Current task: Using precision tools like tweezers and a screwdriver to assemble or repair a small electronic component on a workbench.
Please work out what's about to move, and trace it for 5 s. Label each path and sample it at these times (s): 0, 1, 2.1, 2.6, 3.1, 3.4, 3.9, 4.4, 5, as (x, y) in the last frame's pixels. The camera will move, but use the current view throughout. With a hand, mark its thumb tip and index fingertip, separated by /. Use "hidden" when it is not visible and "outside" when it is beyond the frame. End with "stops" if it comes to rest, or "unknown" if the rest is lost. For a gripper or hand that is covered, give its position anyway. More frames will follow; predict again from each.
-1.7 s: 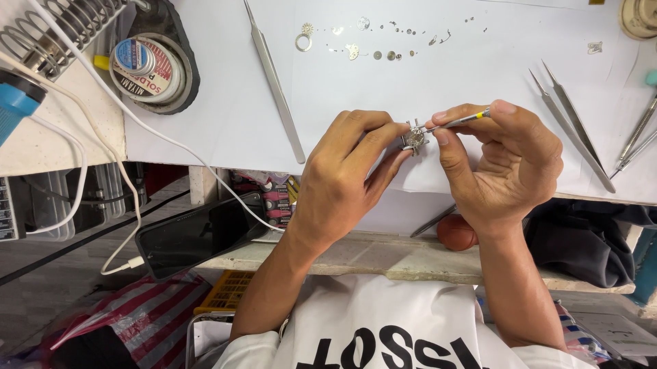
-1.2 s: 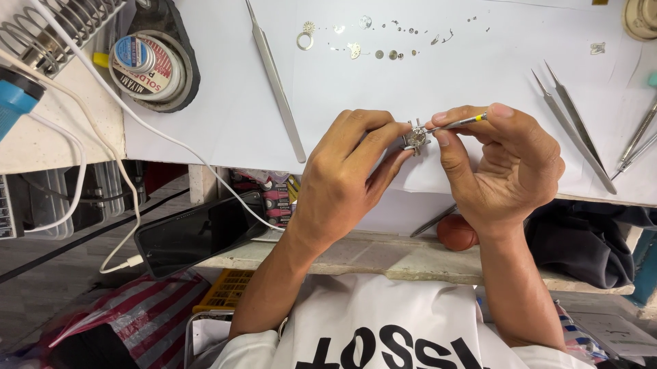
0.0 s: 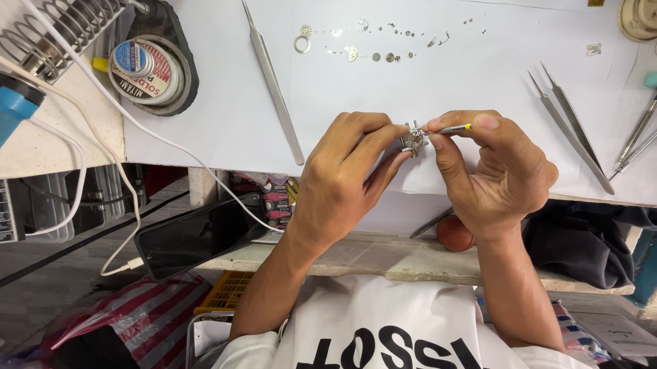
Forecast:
small screwdriver with yellow band: (452, 129) (525, 110) (522, 101) (522, 101) (522, 101) (522, 101) (522, 101) (522, 101) hidden
long steel tweezers: (274, 85) (274, 85) (522, 324) (572, 347) (531, 148) (500, 127) (488, 130) (489, 132) (515, 108)
left hand: (408, 144)/(402, 128) (287, 115)/(322, 91) (446, 299)/(467, 302) (480, 283)/(478, 289) (389, 101)/(393, 94) (371, 97)/(381, 97) stops
right hand: (439, 134)/(482, 121) (564, 127)/(559, 124) (503, 319)/(498, 295) (487, 299)/(488, 286) (502, 119)/(490, 123) (484, 97)/(470, 98) (474, 97)/(455, 98) (466, 98)/(449, 99) (470, 80)/(471, 72)

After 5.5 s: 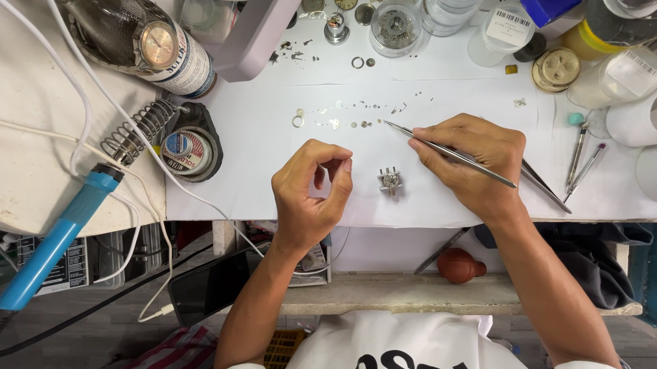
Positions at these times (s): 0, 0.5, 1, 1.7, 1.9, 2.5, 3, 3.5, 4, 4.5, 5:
left hand: (344, 159)/(350, 158) (347, 159)/(351, 158) (346, 160)/(351, 157) (333, 158)/(335, 158) stops
right hand: (418, 138)/(414, 132) (418, 138)/(419, 132) (418, 139)/(417, 136) (413, 144)/(418, 143) stops

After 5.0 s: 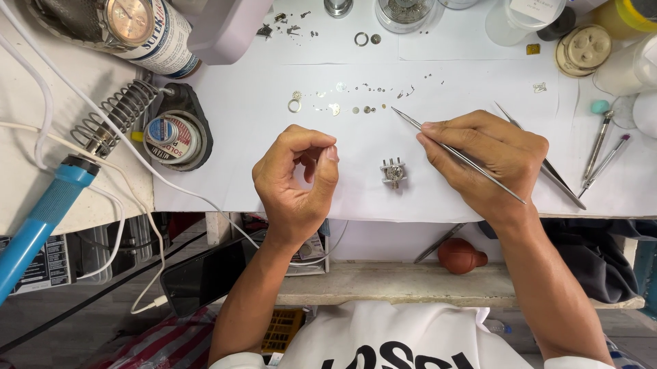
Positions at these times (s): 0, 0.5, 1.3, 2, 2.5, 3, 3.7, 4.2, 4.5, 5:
long steel tweezers: (459, 156) (458, 156) (459, 156) (459, 157) (459, 156) (459, 157) (462, 157) (550, 164) (515, 194) (515, 196)
right hand: (422, 130)/(427, 136) (422, 130)/(428, 136) (422, 130)/(428, 135) (422, 130)/(427, 136) (422, 131)/(427, 135) (423, 129)/(428, 135) (425, 129)/(434, 132) (493, 148)/(516, 137) (466, 163)/(482, 165) (472, 163)/(488, 163)

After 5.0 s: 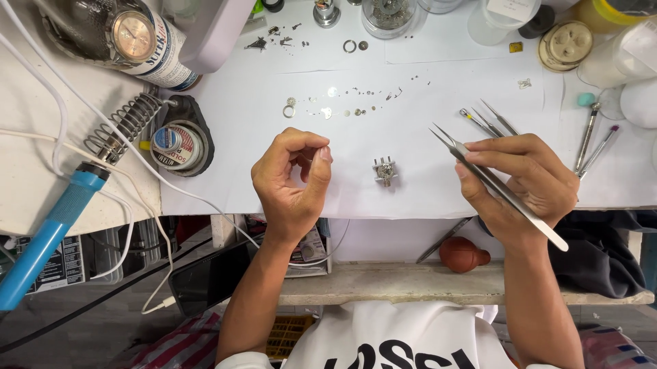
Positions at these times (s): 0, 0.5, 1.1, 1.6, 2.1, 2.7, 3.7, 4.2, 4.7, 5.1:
long steel tweezers: (500, 188) (498, 190) (483, 216) (453, 227) (449, 226) (476, 225) hidden hidden hidden (624, 216)
left hand: (323, 150)/(324, 149) (327, 151)/(327, 149) (386, 180)/(375, 152) (386, 176)/(369, 153) (386, 177)/(367, 155) (387, 175)/(369, 156) (377, 171)/(367, 156) (375, 172)/(367, 157) (373, 176)/(364, 161) (373, 175)/(362, 161)
right hand: (458, 158)/(473, 157) (458, 157)/(472, 153) (439, 181)/(448, 184) (426, 194)/(428, 197) (424, 192)/(423, 197) (440, 195)/(449, 198) unknown

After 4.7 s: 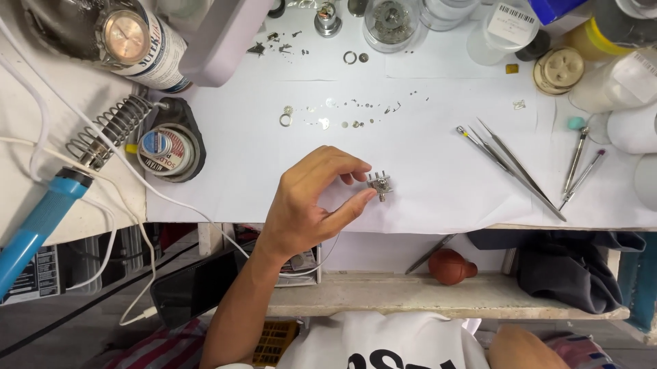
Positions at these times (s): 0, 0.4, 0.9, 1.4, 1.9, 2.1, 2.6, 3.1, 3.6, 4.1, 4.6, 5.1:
long steel tweezers: hidden (614, 242) (450, 162) (444, 165) (442, 165) (445, 165) (442, 163) (443, 160) (443, 159) (447, 158) (436, 165) (436, 164)
left hand: (372, 189)/(365, 174) (373, 189)/(362, 174) (368, 186)/(364, 174) (365, 184)/(362, 174) (365, 185)/(362, 175) (364, 185)/(361, 175) (365, 185)/(362, 175) (364, 184)/(361, 176) (364, 185)/(360, 177) (363, 183)/(362, 176) stops
right hand: outside (641, 296)/(614, 195) (409, 148)/(416, 138) (410, 145)/(414, 140) (408, 146)/(413, 141) (409, 145)/(414, 141) (406, 144)/(411, 140) (407, 140)/(412, 137) (407, 141)/(414, 136) (411, 139)/(418, 134) (402, 147)/(405, 140) (401, 145)/(405, 140)

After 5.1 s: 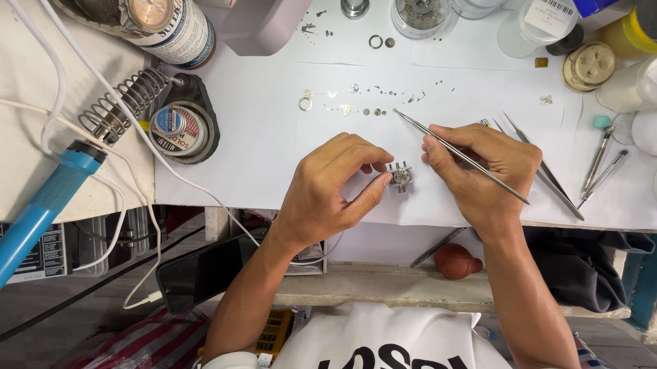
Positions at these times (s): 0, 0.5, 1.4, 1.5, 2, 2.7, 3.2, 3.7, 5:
long steel tweezers: (462, 157) (486, 236) (456, 245) (455, 246) (458, 246) (461, 247) (463, 246) (475, 256) (448, 242)
tiny brass gear: (394, 111) (415, 177) (407, 183) (407, 184) (409, 183) (411, 185) (412, 185) (419, 190) (401, 178)
left hand: (386, 171)/(386, 166) (407, 190)/(393, 160) (410, 188)/(386, 177) (413, 192)/(387, 172) (412, 188)/(391, 167) (412, 192)/(387, 168) (392, 180)/(399, 162) (389, 185)/(396, 139) (409, 191)/(394, 162)
right hand: (426, 136)/(431, 131) (450, 211)/(463, 208) (435, 220)/(443, 224) (434, 221)/(443, 224) (440, 222)/(445, 224) (441, 223)/(447, 224) (446, 225)/(449, 225) (453, 234)/(459, 233) (425, 214)/(433, 218)

